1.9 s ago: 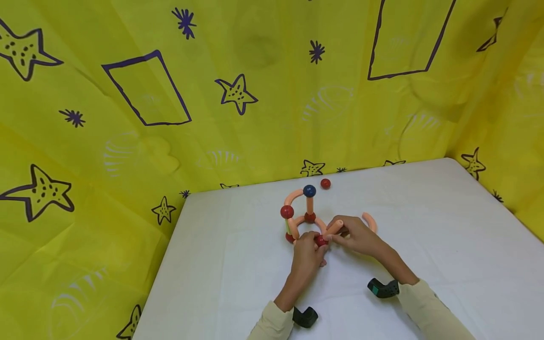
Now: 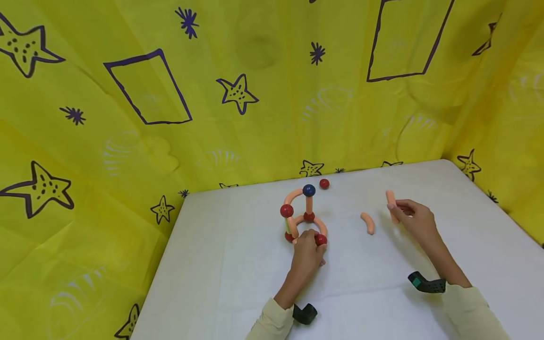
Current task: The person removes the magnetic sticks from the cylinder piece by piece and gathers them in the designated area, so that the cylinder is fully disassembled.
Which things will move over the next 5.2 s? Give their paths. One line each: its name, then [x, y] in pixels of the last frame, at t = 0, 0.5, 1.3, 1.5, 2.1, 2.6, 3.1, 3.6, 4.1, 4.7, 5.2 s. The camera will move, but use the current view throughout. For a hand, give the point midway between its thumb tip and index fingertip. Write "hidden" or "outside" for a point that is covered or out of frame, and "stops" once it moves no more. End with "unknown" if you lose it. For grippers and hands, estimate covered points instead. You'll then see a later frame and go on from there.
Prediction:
straight peach magnetic stick: [393, 207] [409, 217] stops
left hand: [328, 243] [328, 242] [328, 242] [328, 242] [328, 242] [332, 247] [310, 217] [296, 209] [296, 210] stops
right hand: [397, 205] [413, 220] [414, 217] [414, 216] [414, 205] [368, 209] [333, 225] [323, 243] [321, 241] [321, 236] [323, 233]

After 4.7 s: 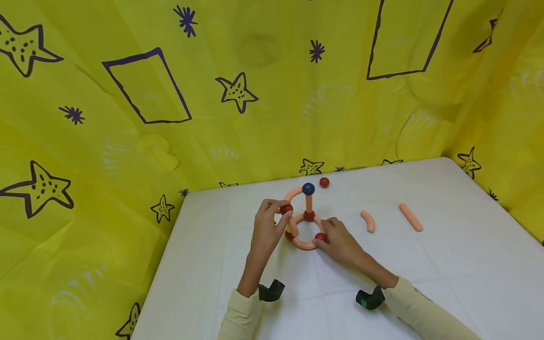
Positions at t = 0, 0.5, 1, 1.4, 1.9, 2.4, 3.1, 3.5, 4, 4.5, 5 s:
curved peach magnetic stick: [293, 227] [297, 229] [308, 229] [316, 226] [320, 225] [321, 225] [324, 231] [324, 232] [325, 232] [328, 231] [330, 226]
curved peach magnetic stick: [292, 194] [290, 196] [289, 198] [288, 202] stops
blue magnetic ball: [308, 189] [305, 189] [299, 191] [293, 193] stops
left hand: [295, 209] [297, 213] [303, 221] [308, 223] stops
right hand: [321, 235] [323, 232] [327, 226] [326, 222] [324, 218] [321, 217] [317, 224] [316, 224] [316, 224] [320, 224] [327, 219]

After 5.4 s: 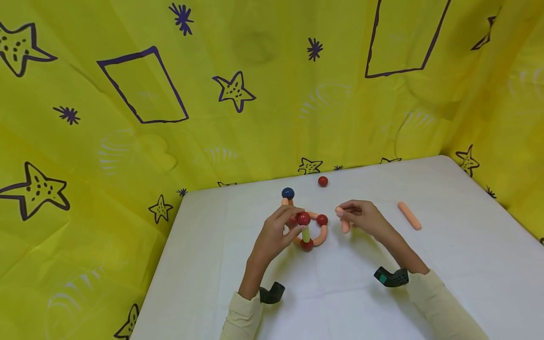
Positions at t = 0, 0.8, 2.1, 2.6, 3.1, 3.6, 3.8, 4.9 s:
curved peach magnetic stick: [344, 219] [376, 217] stops
curved peach magnetic stick: [285, 202] [285, 202] [285, 202] [285, 202] [285, 202] [285, 201] [286, 202] [294, 219]
blue magnetic ball: [287, 194] [287, 194] [287, 194] [287, 194] [287, 194] [288, 192] [288, 193] [281, 203]
right hand: [342, 211] [376, 207] [380, 212] [365, 206] [328, 228] [312, 235] [309, 239] [309, 231]

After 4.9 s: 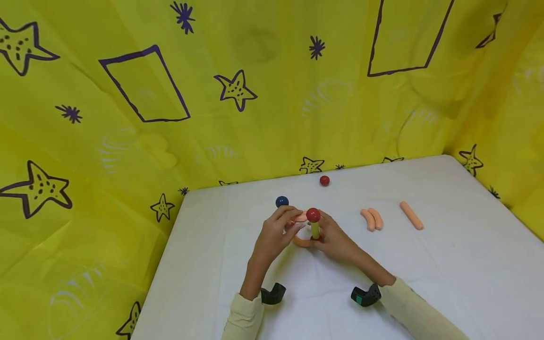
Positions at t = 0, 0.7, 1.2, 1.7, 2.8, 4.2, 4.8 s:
left hand: [307, 221] [309, 221] [309, 220] [308, 223] [306, 229] [289, 216] [291, 219]
right hand: [310, 230] [313, 215] [313, 216] [315, 215] [315, 218] [315, 189] [289, 197]

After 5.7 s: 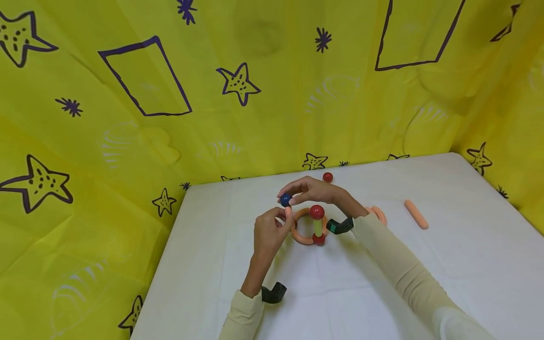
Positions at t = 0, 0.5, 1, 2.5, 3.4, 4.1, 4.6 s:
curved peach magnetic stick: [288, 216] [287, 217] [277, 214] [255, 223] stops
left hand: [295, 216] [294, 216] [284, 211] [259, 223] [256, 224] [285, 210] [295, 209]

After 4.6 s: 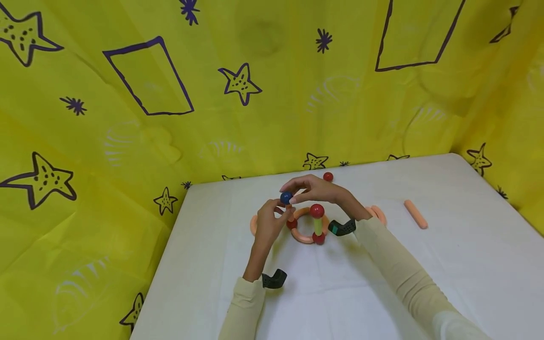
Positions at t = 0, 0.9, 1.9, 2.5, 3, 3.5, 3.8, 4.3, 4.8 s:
blue magnetic ball: [286, 197] [286, 198] [287, 197] [287, 192] [311, 175] [338, 175] stops
right hand: [291, 198] [291, 199] [290, 199] [292, 193] [315, 175] [341, 176] stops

